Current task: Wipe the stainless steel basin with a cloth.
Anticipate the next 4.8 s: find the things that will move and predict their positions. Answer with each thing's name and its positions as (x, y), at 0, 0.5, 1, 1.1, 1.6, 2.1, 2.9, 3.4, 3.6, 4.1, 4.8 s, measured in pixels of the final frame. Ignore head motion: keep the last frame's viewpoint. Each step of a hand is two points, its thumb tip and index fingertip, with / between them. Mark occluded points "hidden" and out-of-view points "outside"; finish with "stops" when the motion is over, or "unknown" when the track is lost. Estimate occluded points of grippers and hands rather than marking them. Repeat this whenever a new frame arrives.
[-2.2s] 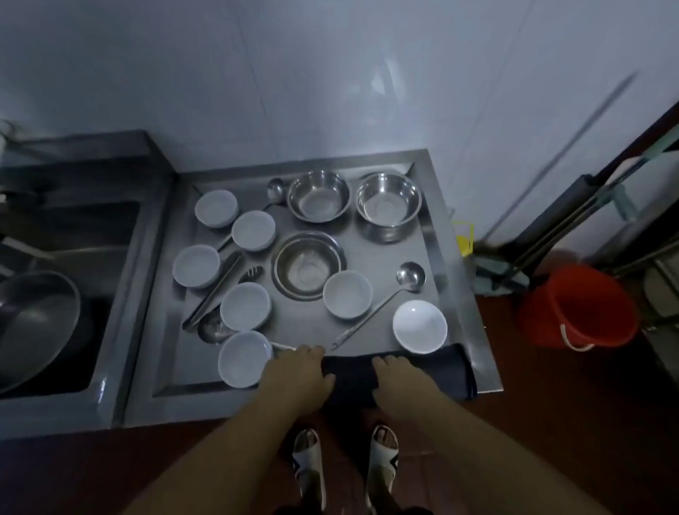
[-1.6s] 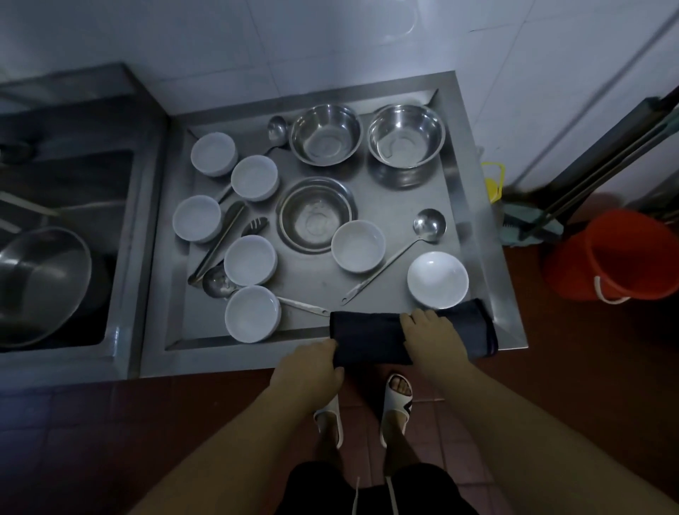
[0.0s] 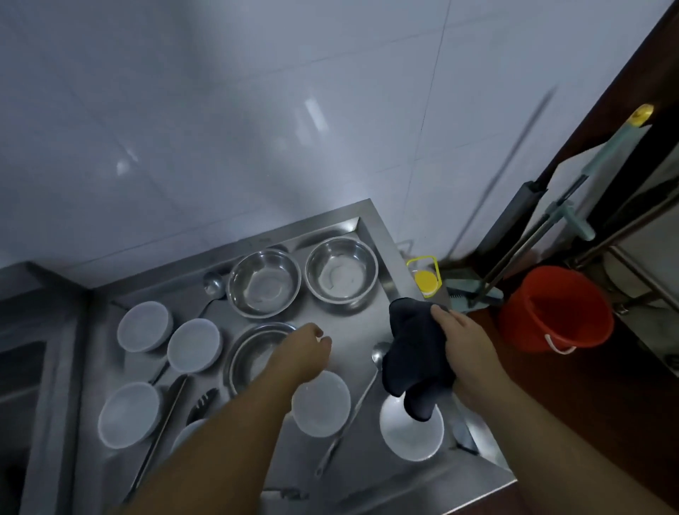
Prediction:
dark cloth: (417, 356) (411, 324) (418, 328) (420, 325) (405, 353) (343, 369) outside (144, 444) outside (241, 275) (241, 478)
stainless steel basin: (342, 272) (342, 272) (338, 280) (338, 283) (337, 316) (334, 333) (231, 388) (146, 318) (220, 349) (237, 389) (280, 378)
left hand: (326, 341)/(320, 337) (327, 303)/(329, 308) (325, 294)/(328, 294) (323, 300)/(326, 299) (336, 359)/(340, 350) (310, 429)/(318, 359) (55, 493)/(114, 370) (22, 446)/outside (82, 467)/(96, 354) (151, 493)/(142, 377) (205, 449)/(164, 375)
right hand: (433, 308)/(421, 319) (425, 302)/(418, 308) (435, 295)/(416, 307) (434, 289)/(413, 302) (407, 349)/(393, 331) (298, 315)/(270, 273) (83, 402)/(58, 394) (134, 422)/(186, 378) (110, 506)/(70, 459) (262, 307)/(206, 232) (230, 459)/(194, 438)

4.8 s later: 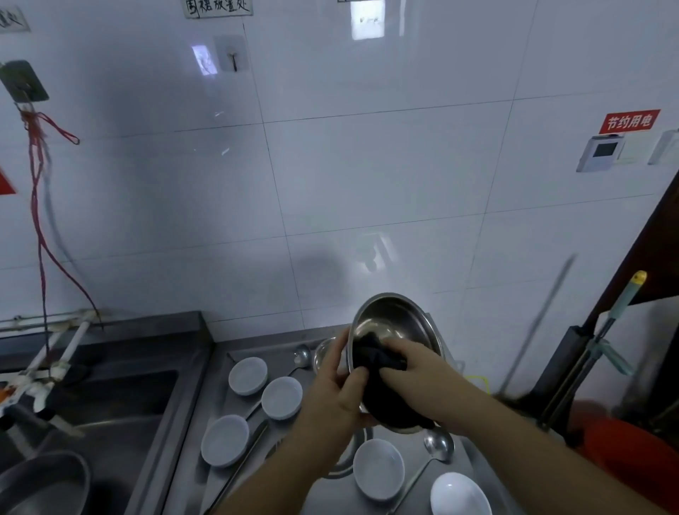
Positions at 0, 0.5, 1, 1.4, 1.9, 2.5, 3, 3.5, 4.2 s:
dark cloth: (382, 382) (381, 387) (400, 350) (399, 365) (397, 416) (369, 341) (404, 336) (368, 337) (377, 337)
stainless steel basin: (397, 353) (381, 342) (374, 337) (366, 325) (322, 331) (363, 380) (359, 324) (350, 293) (359, 301)
left hand: (366, 368)/(360, 328) (359, 368)/(344, 323) (361, 387)/(355, 329) (310, 344)/(323, 357) (291, 325)/(305, 319) (355, 342)/(371, 342) (335, 300)/(347, 297) (343, 293)/(357, 284) (343, 296)/(363, 285)
right hand: (379, 371)/(365, 359) (380, 356)/(390, 373) (411, 298)/(376, 318) (394, 328)/(395, 342) (391, 356)/(373, 381) (366, 345)/(353, 330) (408, 303)/(389, 308) (368, 307)/(382, 296) (372, 299)/(360, 313)

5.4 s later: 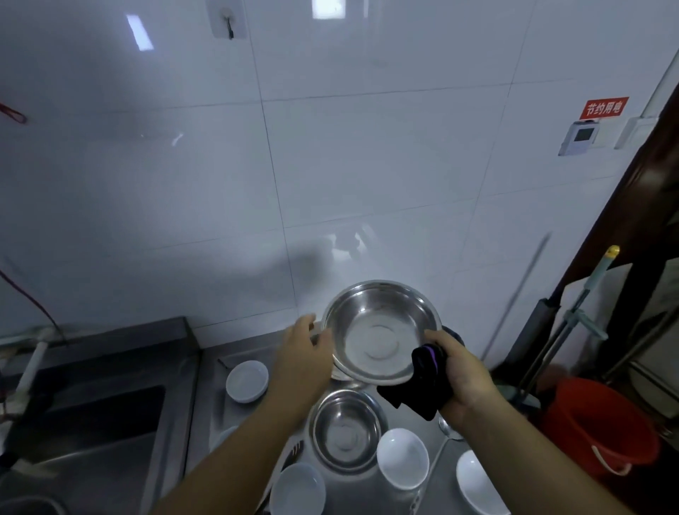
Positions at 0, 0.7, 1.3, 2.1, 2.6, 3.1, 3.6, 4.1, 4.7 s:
dark cloth: (424, 380) (467, 401) (470, 357) (440, 352) (451, 375) (448, 380) (431, 367) (321, 347) (307, 333)
stainless steel basin: (382, 332) (411, 366) (422, 357) (402, 350) stops
stainless steel basin: (337, 370) (337, 370) (337, 370) (337, 370) (337, 370) (337, 361) (348, 376) (331, 375) (302, 323)
left hand: (327, 330)/(325, 320) (373, 367)/(375, 361) (404, 359)/(401, 356) (390, 354)/(386, 349) (363, 377)/(365, 387) (348, 381)/(345, 388) (343, 382)/(345, 381) (306, 377)/(325, 374) (287, 365)/(293, 343)
right hand: (416, 337)/(416, 341) (457, 369)/(455, 368) (458, 342)/(463, 342) (436, 340)/(441, 344) (443, 360)/(449, 367) (438, 367)/(448, 375) (418, 347)/(427, 354) (317, 363)/(319, 323) (312, 329)/(315, 332)

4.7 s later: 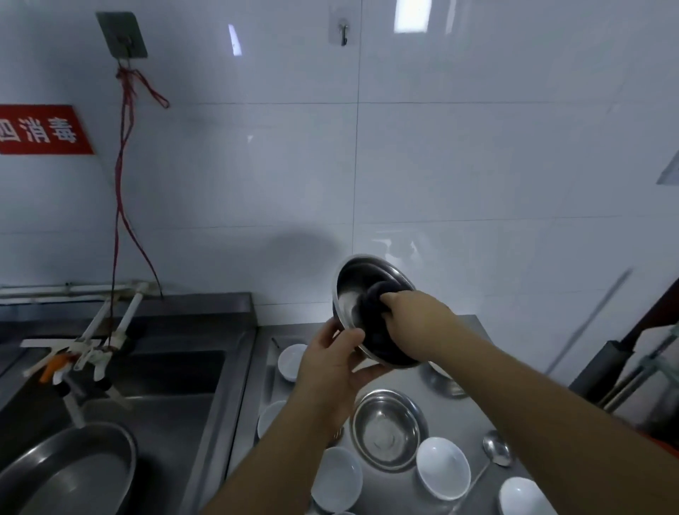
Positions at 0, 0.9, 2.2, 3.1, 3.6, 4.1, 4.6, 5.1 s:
dark cloth: (380, 316) (382, 303) (411, 354) (407, 356) (427, 350) (405, 371) (412, 352) (395, 338)
stainless steel basin: (373, 308) (389, 306) (390, 306) (395, 304) (407, 324) (371, 317) (342, 330) (378, 359)
left hand: (366, 338)/(370, 321) (378, 329)/(359, 292) (378, 334)/(351, 288) (394, 351)/(368, 295) (394, 374)/(392, 308) (334, 334)/(349, 330) (321, 304)/(336, 305) (364, 333)/(387, 342)
right hand: (385, 313)/(387, 318) (381, 283)/(376, 275) (406, 329)/(415, 329) (395, 318)/(387, 330) (423, 279)/(396, 306) (410, 308)/(384, 333) (421, 303)/(408, 310) (387, 300)/(380, 308)

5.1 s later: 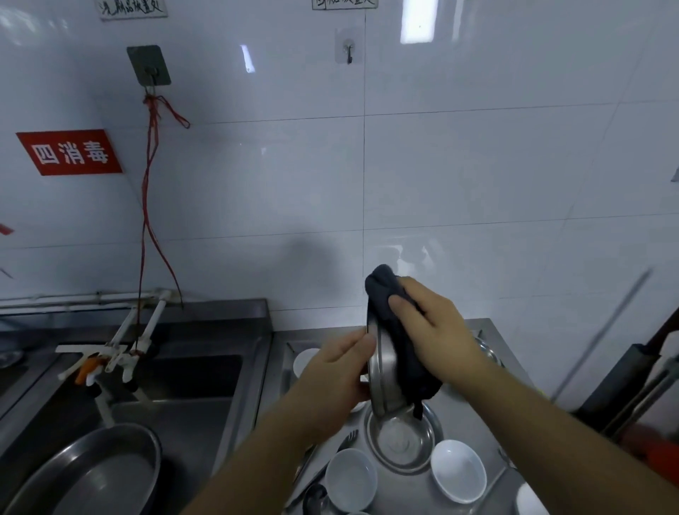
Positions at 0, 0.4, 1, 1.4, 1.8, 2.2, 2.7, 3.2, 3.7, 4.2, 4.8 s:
dark cloth: (401, 334) (426, 331) (393, 349) (404, 313) (423, 321) (413, 325) (428, 350) (455, 375) (513, 398) (550, 383) (521, 366)
stainless steel basin: (386, 356) (384, 333) (369, 297) (386, 319) (387, 311) (391, 303) (382, 322) (410, 333) (455, 356) (492, 360) (478, 351)
left hand: (371, 330)/(393, 339) (358, 318)/(382, 312) (379, 302)/(397, 296) (386, 313)/(410, 310) (377, 305)/(400, 296) (393, 317)/(413, 321) (409, 362)/(408, 376) (358, 324)/(353, 308) (407, 358)/(410, 348) (452, 366)/(451, 362) (448, 359)/(450, 353)
right hand: (392, 300)/(386, 307) (412, 290)/(399, 300) (395, 311)/(391, 307) (404, 289)/(389, 268) (413, 295)/(404, 296) (415, 291)/(406, 279) (412, 312)/(420, 323) (447, 336)/(450, 345) (498, 359)/(502, 364) (537, 362)/(538, 364) (513, 353)/(518, 357)

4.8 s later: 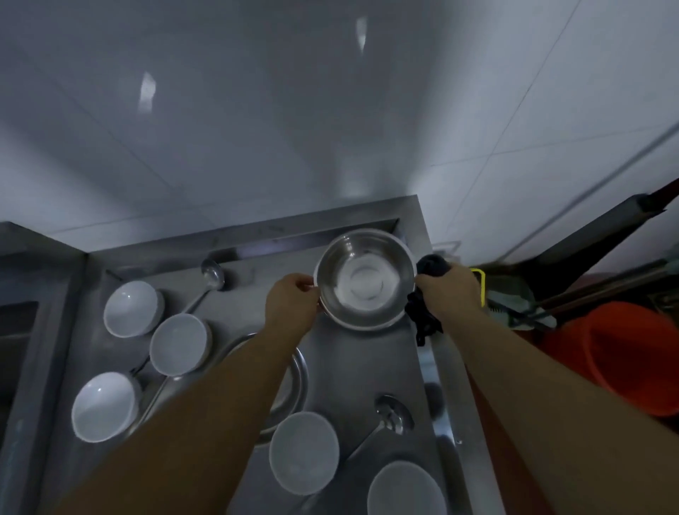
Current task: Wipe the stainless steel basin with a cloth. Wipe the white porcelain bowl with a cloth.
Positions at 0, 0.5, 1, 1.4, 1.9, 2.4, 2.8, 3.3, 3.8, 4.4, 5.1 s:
dark cloth: (426, 301) (415, 298) (406, 345) (364, 431) (342, 484) outside outside hidden hidden hidden hidden
white porcelain bowl: (304, 453) (304, 453) (304, 453) (304, 453) (298, 455) (161, 462) outside outside hidden hidden hidden
left hand: (318, 295)/(317, 288) (313, 287)/(316, 278) (296, 353)/(300, 339) (285, 441)/(276, 422) (275, 459)/(276, 454) (141, 490)/(162, 474) outside unknown
right hand: (420, 279)/(427, 283) (408, 278)/(416, 281) (397, 317)/(411, 325) (354, 406)/(368, 413) (332, 452)/(345, 461) outside/(178, 489) outside unknown

